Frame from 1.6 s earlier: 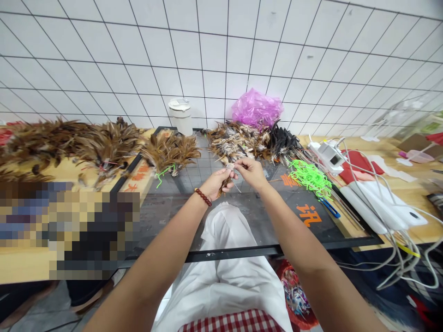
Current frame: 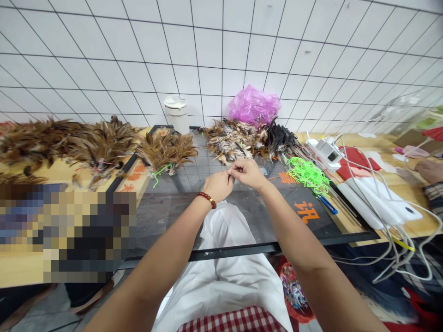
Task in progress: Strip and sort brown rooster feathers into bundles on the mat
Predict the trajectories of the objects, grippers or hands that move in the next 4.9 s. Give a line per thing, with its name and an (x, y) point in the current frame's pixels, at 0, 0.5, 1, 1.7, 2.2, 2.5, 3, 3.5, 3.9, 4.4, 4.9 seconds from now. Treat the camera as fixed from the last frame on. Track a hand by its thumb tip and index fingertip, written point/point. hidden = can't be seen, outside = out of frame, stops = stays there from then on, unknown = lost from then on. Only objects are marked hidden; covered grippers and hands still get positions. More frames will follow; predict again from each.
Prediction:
brown rooster feather: (230, 173) (224, 166) (225, 164) (223, 165) (220, 164) (221, 163) (232, 175) (227, 172) stops
left hand: (232, 176)/(230, 181) (221, 161)/(225, 169) (220, 162)/(224, 171) (222, 162)/(223, 162) (220, 161)/(219, 163) (223, 164)/(221, 166) (232, 175)/(228, 180) (227, 171)/(224, 176) (229, 171)/(228, 175) (229, 171)/(227, 170) (227, 170)/(223, 167)
right hand: (229, 172)/(231, 175) (225, 172)/(221, 161) (226, 165)/(228, 168) (225, 167)/(223, 167) (225, 173)/(219, 172) (227, 171)/(222, 168) (229, 167)/(230, 165) (228, 171)/(225, 166) (229, 171)/(229, 172) (230, 167)/(233, 168) (230, 167)/(234, 167)

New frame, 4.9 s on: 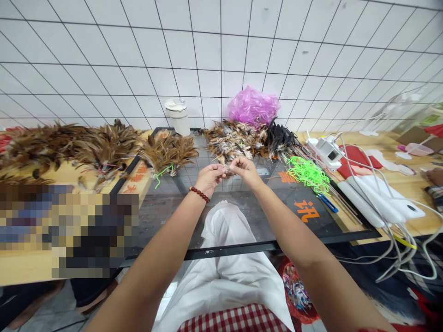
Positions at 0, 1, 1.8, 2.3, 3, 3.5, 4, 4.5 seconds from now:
brown rooster feather: (226, 170) (225, 168) (216, 177) (221, 168) (227, 167) (230, 167) stops
right hand: (229, 167)/(233, 167) (227, 175)/(222, 167) (226, 172)/(223, 173) (226, 166)/(223, 169) (230, 164)/(230, 166) (234, 158)/(236, 165) (232, 160)/(234, 165) (230, 162)/(231, 168)

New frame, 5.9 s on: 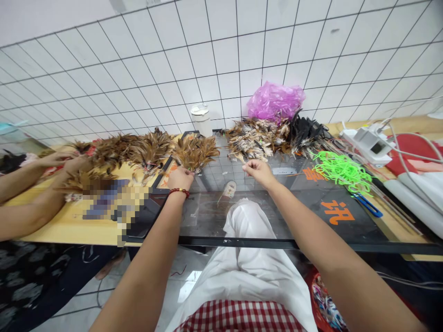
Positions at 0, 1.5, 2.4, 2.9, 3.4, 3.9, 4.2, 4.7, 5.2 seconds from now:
left hand: (193, 174)/(190, 175) (236, 159)/(235, 161) (238, 158)/(238, 161) (239, 159)/(237, 162) (237, 158)/(235, 161) (239, 158)/(239, 160) stops
right hand: (241, 167)/(245, 170) (245, 161)/(245, 162) (239, 159)/(240, 162) (238, 162)/(240, 165) (247, 154)/(249, 159) (240, 161)/(241, 165) (240, 160)/(242, 163) (236, 163)/(239, 165) (239, 161)/(241, 164)

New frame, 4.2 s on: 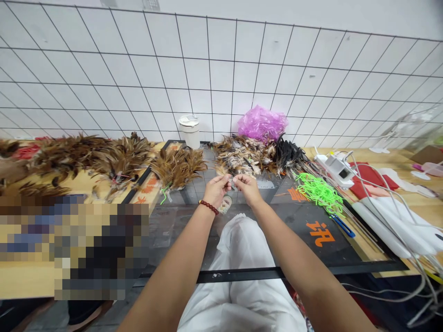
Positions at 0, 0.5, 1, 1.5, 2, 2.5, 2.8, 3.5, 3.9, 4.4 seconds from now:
tan rooster feather: hidden hidden hidden hidden (244, 173) (233, 178) (234, 172) (235, 172) (234, 191) (235, 191)
left hand: (231, 176)/(231, 176) (230, 176)/(231, 176) (231, 176)/(230, 176) (231, 176)/(228, 176) (230, 176)/(228, 176) (230, 176)/(226, 177) (229, 176)/(227, 176) (230, 176)/(227, 177) (224, 174)/(220, 176) (230, 178)/(225, 178)
right hand: (233, 178)/(234, 181) (229, 182)/(231, 184) (233, 179)/(234, 182) (231, 180)/(231, 181) (242, 173)/(242, 176) (230, 180)/(230, 182) (234, 177)/(235, 180) (234, 179)/(235, 183) (242, 195)/(243, 197) (283, 201)/(279, 199)

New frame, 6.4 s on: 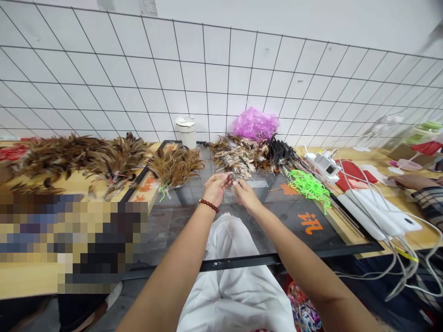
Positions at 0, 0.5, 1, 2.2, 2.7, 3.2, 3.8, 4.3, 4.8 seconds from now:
blue-handled snips: (271, 191) (235, 184) (255, 174) (278, 190) stops
tan rooster feather: (225, 179) (227, 180) (226, 177) (212, 172) (221, 172) (228, 178) (231, 181) (231, 175) (228, 176)
tan rooster feather: hidden hidden hidden (231, 188) (239, 170) (238, 173) (237, 174) (233, 175) (229, 176)
left hand: (228, 176)/(224, 175) (233, 178)/(229, 177) (233, 177)/(229, 177) (217, 170)/(215, 172) (229, 174)/(225, 176) (236, 179)/(233, 181) (238, 181)/(236, 183) (236, 181)/(233, 182) (234, 179)/(233, 182)

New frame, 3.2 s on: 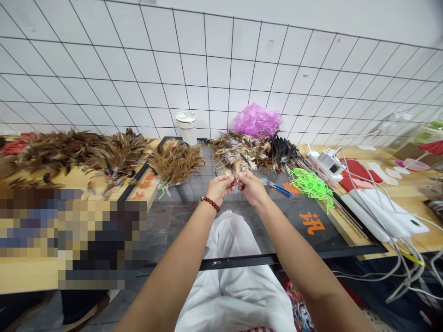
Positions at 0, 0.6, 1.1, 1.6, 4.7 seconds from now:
tan rooster feather: (228, 176) (232, 179) (232, 174) (228, 174) (224, 168)
tan rooster feather: (239, 171) (238, 172) (234, 173) (230, 174) (225, 167)
right hand: (239, 174)/(241, 178) (237, 176)/(239, 177) (235, 177)/(236, 179) (258, 196)/(254, 184) outside

